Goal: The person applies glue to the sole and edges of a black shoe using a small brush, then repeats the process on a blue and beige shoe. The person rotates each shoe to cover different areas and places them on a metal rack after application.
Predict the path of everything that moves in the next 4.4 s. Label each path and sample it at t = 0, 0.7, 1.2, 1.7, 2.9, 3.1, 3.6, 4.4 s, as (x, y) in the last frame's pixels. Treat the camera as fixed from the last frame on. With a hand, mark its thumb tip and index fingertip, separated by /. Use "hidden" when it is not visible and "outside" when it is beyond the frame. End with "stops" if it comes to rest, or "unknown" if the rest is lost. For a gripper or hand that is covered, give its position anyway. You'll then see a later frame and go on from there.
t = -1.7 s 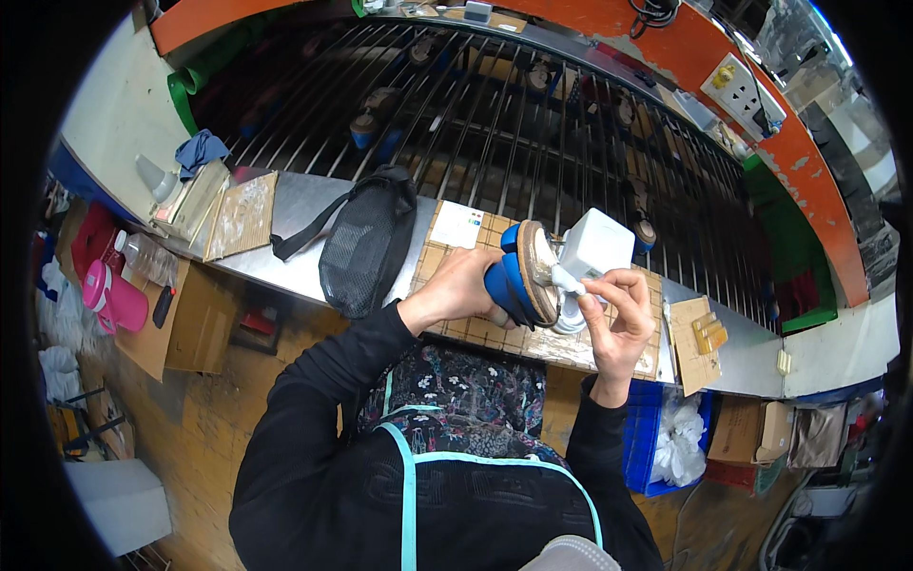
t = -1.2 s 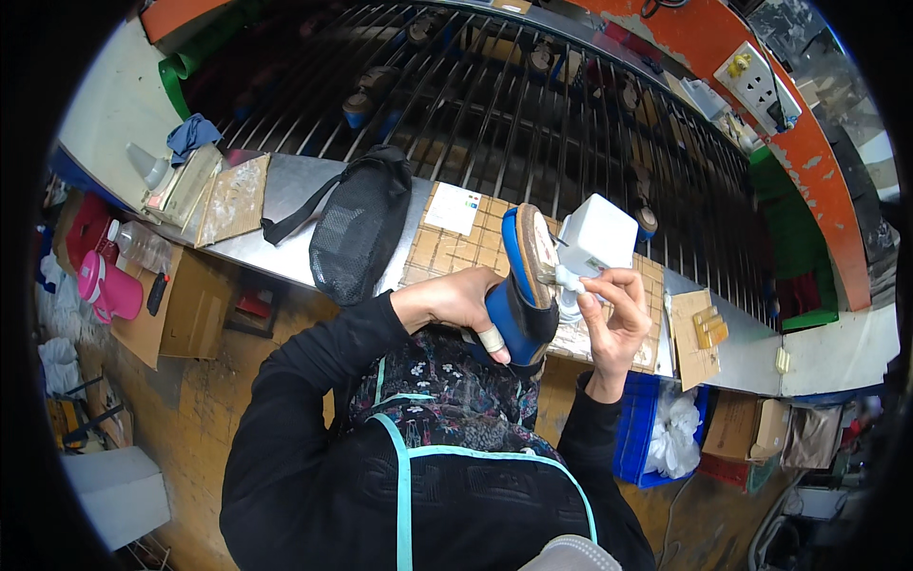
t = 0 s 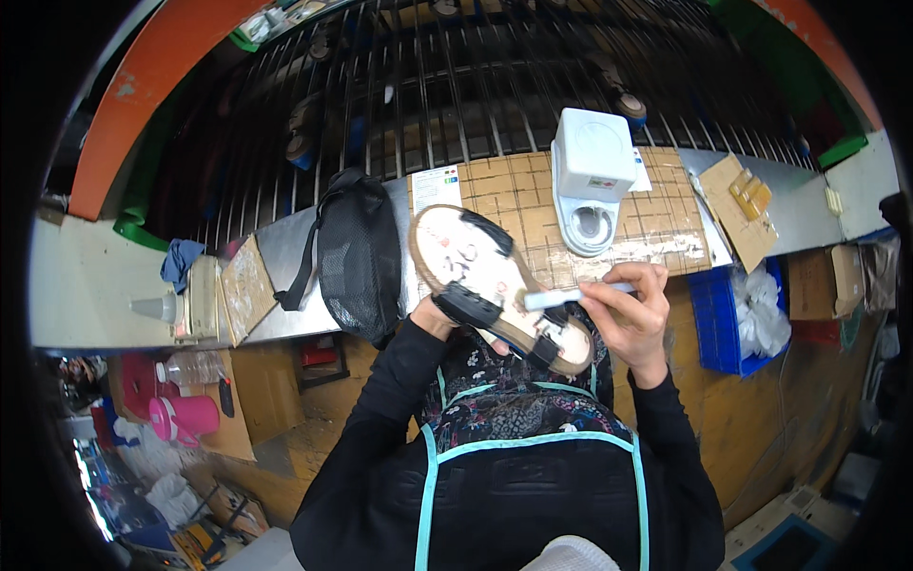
black-strap sandal on blue last: (496, 290) (430, 273) (447, 263) (516, 265) (494, 277) (496, 269) (502, 269) (486, 270)
small white glue brush: (564, 297) (612, 228) (629, 245) (619, 239) (525, 226) (536, 233) (547, 240) (524, 247)
left hand: (506, 352)/(542, 287) (387, 246)/(464, 225) (384, 240)/(471, 223) (483, 237)/(522, 235) (475, 283)/(498, 258) (476, 267)/(501, 252) (465, 241)/(505, 234) (457, 251)/(488, 240)
right hand: (584, 300)/(588, 284) (630, 242)/(633, 239) (636, 240)/(636, 247) (622, 246)/(628, 234) (546, 239)/(548, 221) (558, 246)/(560, 226) (565, 261)/(571, 247) (546, 262)/(550, 245)

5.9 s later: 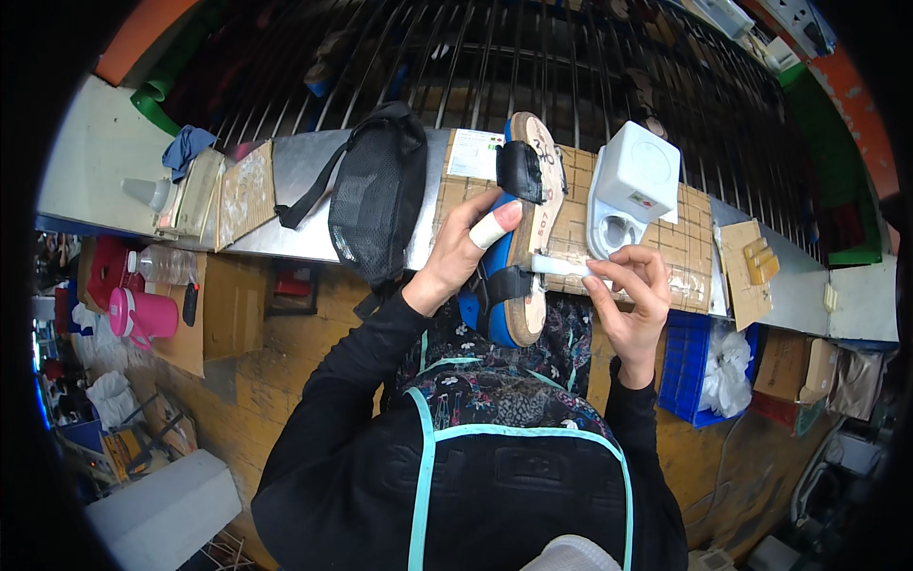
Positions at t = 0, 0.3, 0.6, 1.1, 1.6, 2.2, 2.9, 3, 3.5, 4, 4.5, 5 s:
black-strap sandal on blue last: (522, 231) (520, 234) (518, 230) (520, 228) (521, 226) (497, 224) (501, 220) (504, 219) (509, 235) (498, 285) (518, 341) (525, 353)
small white glue brush: (571, 267) (572, 273) (570, 288) (567, 299) (570, 264) (560, 290) (560, 284) (560, 286) (570, 290) (541, 290) (532, 305) (546, 312)
left hand: (514, 204)/(518, 200) (516, 205)/(525, 205) (513, 198)/(520, 198) (513, 200)/(524, 196) (495, 193)/(526, 194) (486, 191)/(502, 186) (486, 180)/(507, 186) (487, 175)/(510, 184) (508, 165)/(536, 180) (511, 221)/(559, 259) (553, 290)/(580, 390) (552, 316)/(570, 408)
right hand: (583, 283)/(592, 265) (586, 286)/(596, 268) (586, 293)/(595, 275) (585, 295)/(593, 276) (581, 281)/(583, 266) (571, 304)/(578, 291) (569, 298)/(577, 280) (570, 300)/(577, 281) (579, 300)/(586, 281) (560, 290)/(559, 270) (551, 299)/(543, 281) (565, 301)/(558, 285)

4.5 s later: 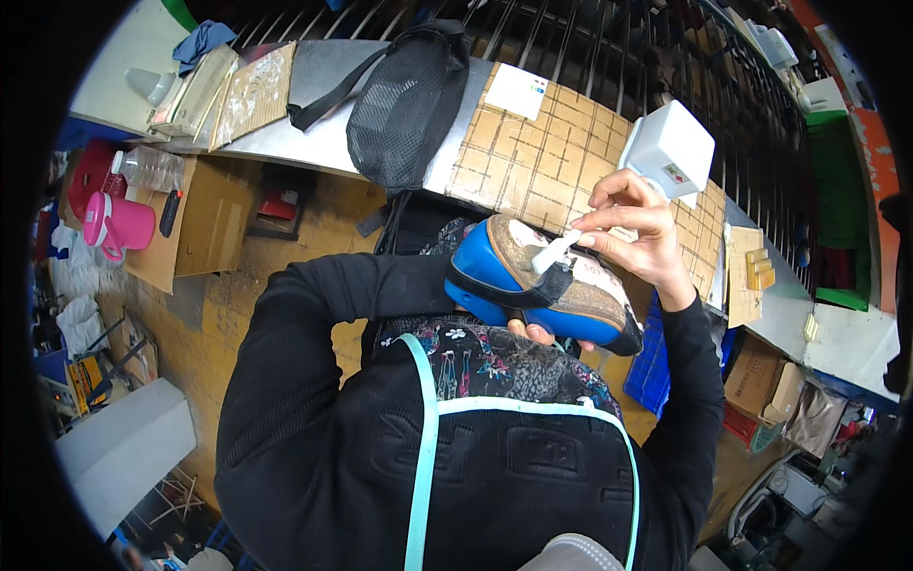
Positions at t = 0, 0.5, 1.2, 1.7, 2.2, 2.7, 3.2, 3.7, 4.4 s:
black-strap sandal on blue last: (536, 283) (538, 298) (544, 296) (548, 286) (549, 149) (534, 129) (544, 142) (560, 154) (516, 63)
small white glue brush: (562, 246) (572, 257) (575, 249) (586, 219) (575, 206) (554, 249) (569, 217) (603, 142) (612, 204)
left hand: (581, 236)/(593, 345) (571, 265)/(575, 365) (569, 274)/(571, 365) (569, 262)/(583, 348) (486, 89)/(550, 115) (493, 82)/(539, 99) (516, 102)/(538, 120) (511, 138)/(540, 152) (461, 43)/(508, 53)
right hand: (582, 243)/(579, 222) (593, 250)/(589, 232) (605, 255)/(603, 237) (614, 235)/(616, 219) (601, 227)/(612, 209) (571, 262)/(582, 245) (579, 236)/(589, 222) (624, 172)/(632, 161) (613, 210)/(599, 200)

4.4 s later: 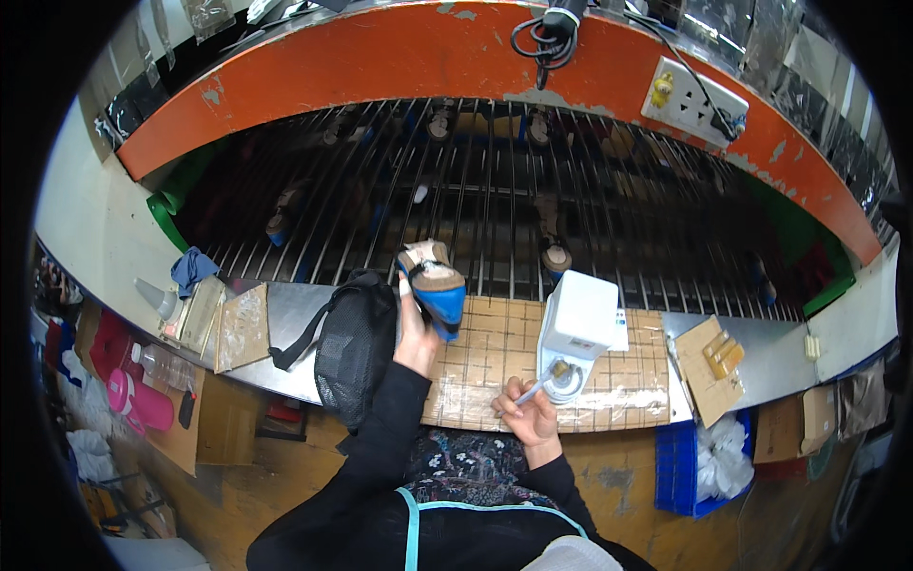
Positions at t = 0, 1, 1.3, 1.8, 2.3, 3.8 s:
black-strap sandal on blue last: (434, 285) (399, 224) stops
small white glue brush: (536, 388) (571, 368) (554, 210) (568, 210) (595, 259) (585, 392)
black-strap sandal on blue last: (553, 243) (553, 243) (545, 243) (558, 243) (494, 288) (458, 395)
left hand: (390, 274)/(431, 271) (402, 247)/(387, 258) (501, 284)/(485, 259) (513, 265)/(509, 256) (479, 293)/(507, 258) (436, 361)/(447, 321)
right hand: (539, 392)/(523, 389) (573, 368)/(554, 388) (542, 244)/(567, 234) (545, 238)/(562, 235) (569, 300)/(589, 295) (593, 398)/(589, 403)

